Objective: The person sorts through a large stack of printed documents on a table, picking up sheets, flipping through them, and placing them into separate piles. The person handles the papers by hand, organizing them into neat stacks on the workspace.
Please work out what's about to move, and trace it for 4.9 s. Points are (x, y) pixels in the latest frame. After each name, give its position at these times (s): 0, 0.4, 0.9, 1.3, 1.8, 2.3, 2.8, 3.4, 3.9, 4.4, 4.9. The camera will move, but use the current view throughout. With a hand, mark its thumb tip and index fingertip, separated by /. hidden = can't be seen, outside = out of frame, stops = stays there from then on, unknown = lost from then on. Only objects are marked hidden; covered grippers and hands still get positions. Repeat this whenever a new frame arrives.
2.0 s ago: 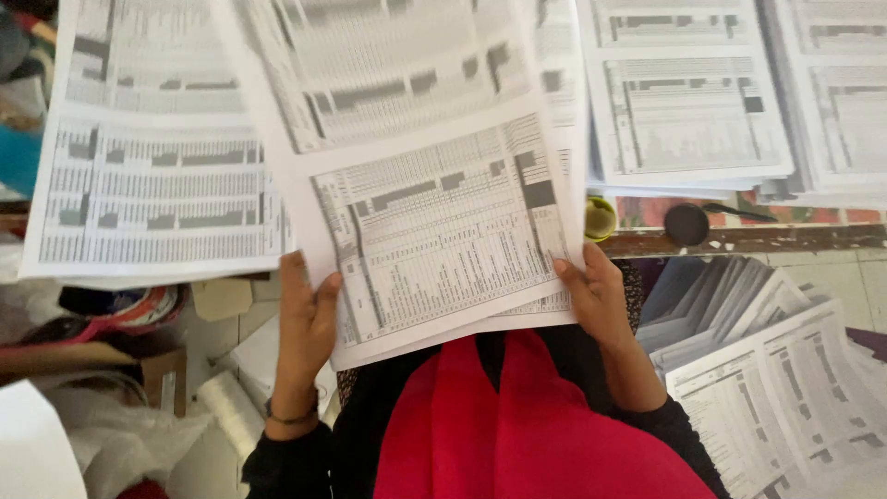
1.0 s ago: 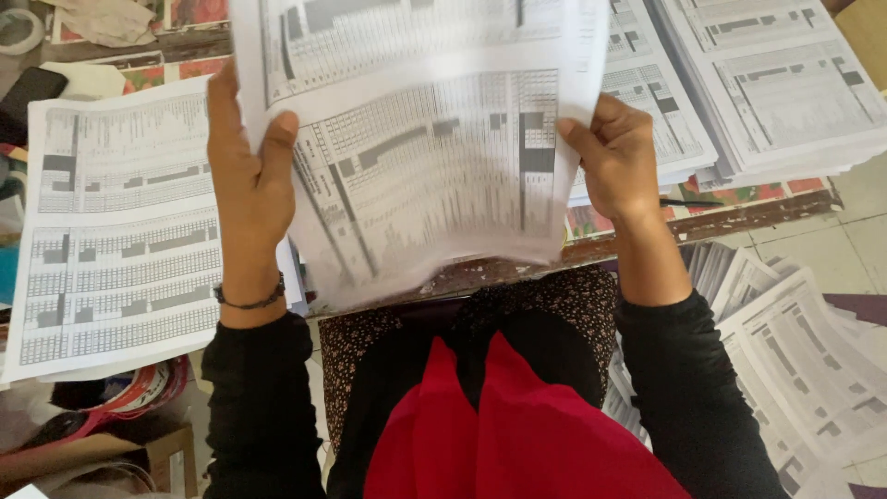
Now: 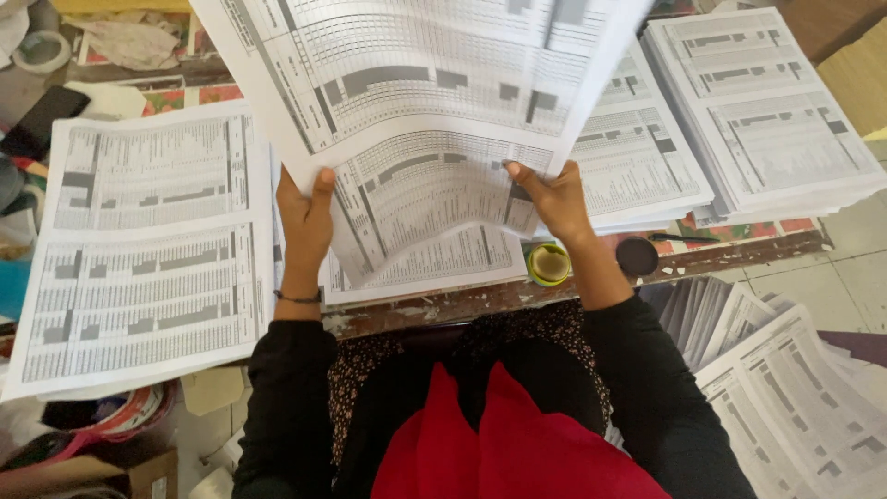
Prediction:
set of printed sheets: (430, 118) (434, 118) (413, 141) (590, 200) (731, 262) (789, 432) (797, 424) (769, 399) stops
set of printed sheets: (762, 100) (762, 100) (762, 100) (762, 100) (762, 100) (762, 100) (762, 100) (762, 100) (762, 100) (821, 142) (608, 127)
left hand: (326, 169)/(305, 128) (322, 182)/(291, 152) (334, 219)/(294, 189) (403, 299)/(403, 261) (572, 309)/(561, 274) (598, 355)/(615, 346) (545, 324)/(559, 318) (546, 307)/(554, 277) (552, 309)/(555, 276) (569, 260)/(577, 210) (565, 238)/(574, 213)
right hand: (501, 168)/(504, 160) (506, 166)/(504, 159) (504, 211)/(496, 210) (565, 281)/(544, 256) (641, 347)/(649, 332) outside (733, 489)/outside (567, 294)/(565, 274) (694, 234)/(687, 210) (805, 192)/(799, 191) (590, 232)/(585, 218)

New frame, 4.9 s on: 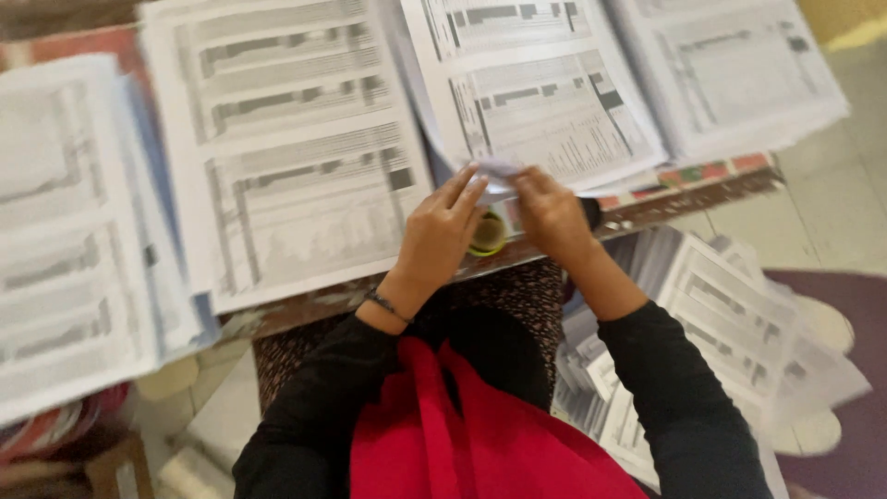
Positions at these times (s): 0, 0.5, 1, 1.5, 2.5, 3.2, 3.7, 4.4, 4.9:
set of printed sheets: (520, 69) (364, 139) (334, 137) (393, 83) (274, 253) (168, 212) (64, 198) (172, 162) (255, 244)
left hand: (482, 207)/(488, 179) (278, 304)/(283, 293) (132, 413)/(63, 365) (213, 323)/(205, 280) (201, 308)/(214, 308) (158, 325)/(117, 282) outside (165, 229)/(121, 187) (229, 287)/(210, 265)
right hand: (510, 196)/(503, 181) (326, 281)/(321, 241) (393, 169)/(398, 154) (445, 10)/outside (436, 240)/(468, 230) (413, 255)/(427, 249) (401, 141)/(409, 144) (394, 207)/(388, 202) (412, 259)/(416, 243)

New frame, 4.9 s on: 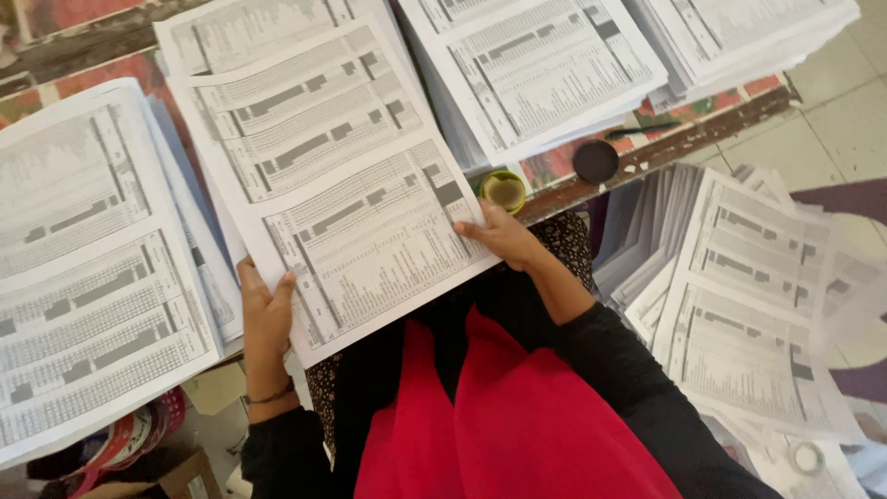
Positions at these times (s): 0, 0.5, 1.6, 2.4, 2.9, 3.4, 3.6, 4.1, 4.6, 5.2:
set of printed sheets: (333, 194) (427, 161) (770, 299) (762, 283) stops
set of printed sheets: (735, 21) (735, 21) (735, 21) (735, 21) (735, 21) outside (633, 10) (575, 24) (394, 108) (351, 145)
right hand: (450, 222)/(450, 209) (486, 272)/(473, 240) (713, 366)/(698, 369) (521, 205)/(518, 200) (727, 96)/(716, 50) (717, 18)/outside (563, 130)/(568, 114) (587, 52)/(588, 55) (354, 239)/(347, 223) (338, 228)/(350, 234)

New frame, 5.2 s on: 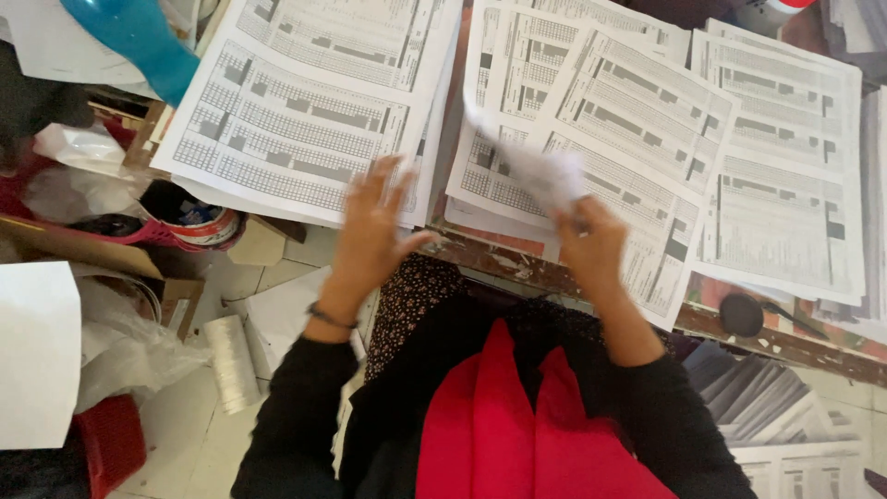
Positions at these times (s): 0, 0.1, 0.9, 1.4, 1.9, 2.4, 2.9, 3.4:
set of printed sheets: (617, 159) (605, 149) (654, 118) (563, 215) (531, 224) (612, 170) (722, 96) (693, 91)
left hand: (432, 233)/(416, 172) (360, 254)/(347, 190) (563, 312)/(560, 269) (403, 220)/(413, 234) (448, 218)/(445, 226) (516, 206)/(503, 156) (579, 37)/outside (568, 44)/(524, 28)
right hand: (558, 209)/(562, 221) (604, 187)/(616, 189) (661, 159)/(650, 152) (523, 299)/(544, 260) (601, 273)/(601, 257) (663, 269)/(674, 251) (807, 174)/(838, 155) (770, 153)/(768, 147)

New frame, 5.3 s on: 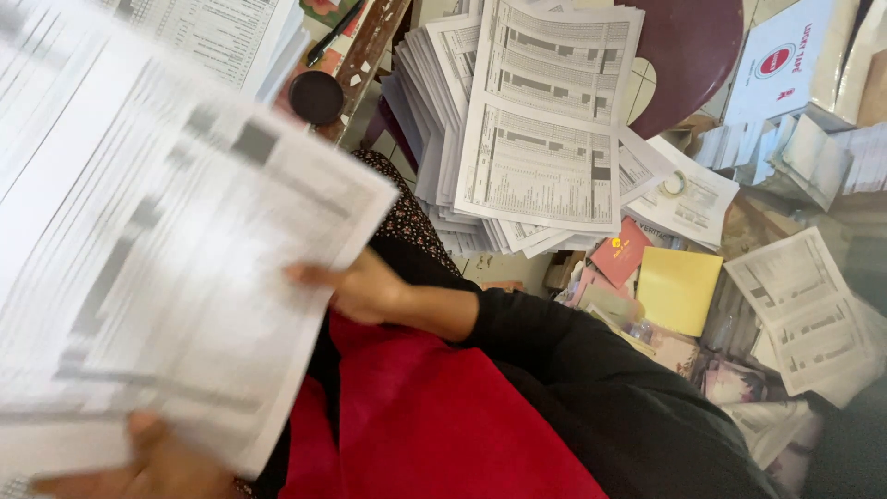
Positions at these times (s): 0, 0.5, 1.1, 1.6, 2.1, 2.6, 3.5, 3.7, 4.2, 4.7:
set of printed sheets: (139, 249) (567, 93) (462, 177) stops
set of printed sheets: outside outside outside outside outside outside (21, 201) (2, 281) outside outside
right hand: (298, 277)/(286, 252) (604, 186)/(622, 169) (576, 141)/(611, 113) (285, 219)/(267, 212) outside outside (97, 357)/(36, 350) (106, 433)/(81, 436) outside outside

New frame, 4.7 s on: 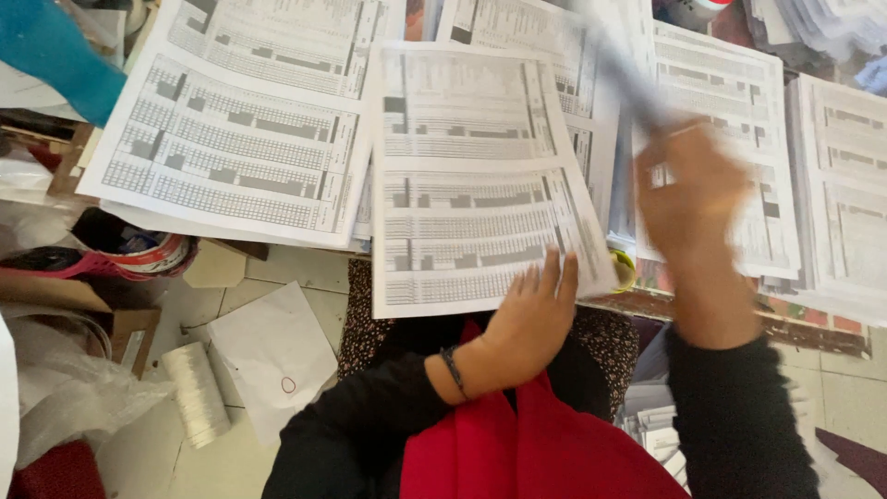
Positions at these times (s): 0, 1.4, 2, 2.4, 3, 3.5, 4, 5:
set of printed sheets: (631, 90) (546, 162) (673, 102) (656, 105) (558, 165) (658, 194) outside outside
left hand: (551, 299)/(562, 264) (429, 218)/(413, 188) (519, 115)/(499, 63) (505, 111)/(499, 81) (453, 224)/(452, 192) (526, 258)/(526, 225) (634, 328)/(644, 311) (620, 312)/(633, 284)
right hand: (669, 142)/(666, 155) (579, 279)/(598, 256) (678, 186)/(697, 176) (671, 187)/(673, 183) (608, 268)/(610, 257) (623, 322)/(627, 296) outside (630, 322)/(646, 296)

